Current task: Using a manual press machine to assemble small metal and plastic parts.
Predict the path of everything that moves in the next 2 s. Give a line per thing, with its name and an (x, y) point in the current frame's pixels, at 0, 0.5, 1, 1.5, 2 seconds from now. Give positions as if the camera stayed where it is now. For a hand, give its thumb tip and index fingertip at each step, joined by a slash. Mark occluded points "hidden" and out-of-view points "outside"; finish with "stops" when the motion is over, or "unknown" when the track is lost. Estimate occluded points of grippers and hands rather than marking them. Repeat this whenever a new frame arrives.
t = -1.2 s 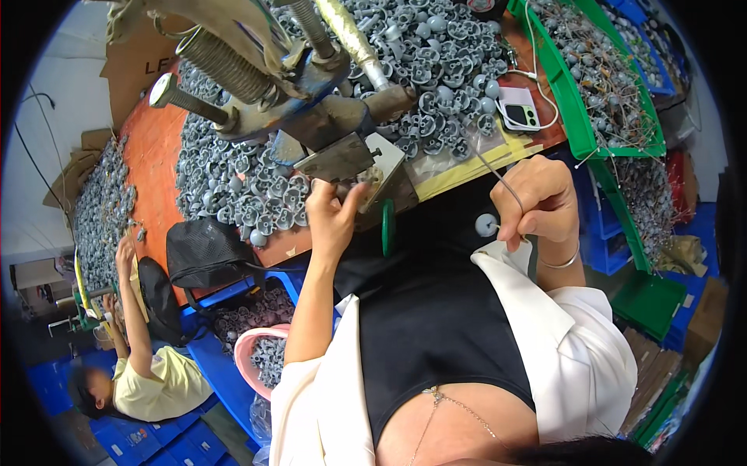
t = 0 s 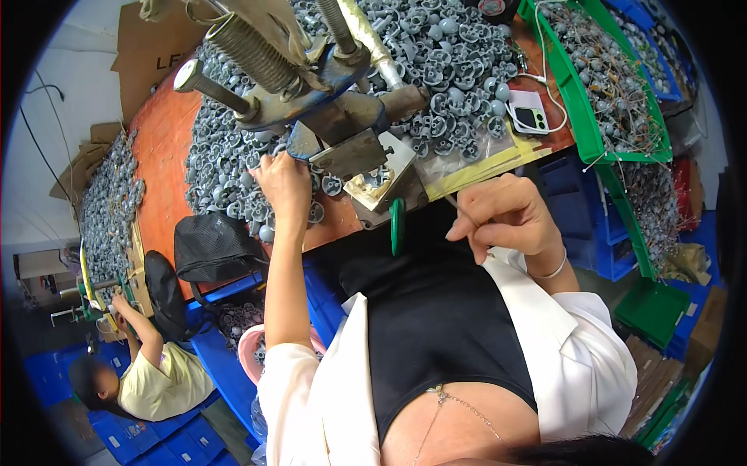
thin wire with grey cap and white connector: (462, 211) (404, 228) (399, 200) (378, 206) (374, 215)
small grey plastic part: hidden hidden (279, 175) (343, 191) (354, 189)
left hand: (299, 163)/(294, 158) (289, 161)/(285, 141) (292, 172)/(283, 158) (347, 200)/(336, 194) (358, 212)/(347, 208)
right hand: (481, 237)/(463, 233) (446, 235)/(441, 240) (422, 221)/(416, 226) (397, 216)/(407, 238) (384, 221)/(391, 244)

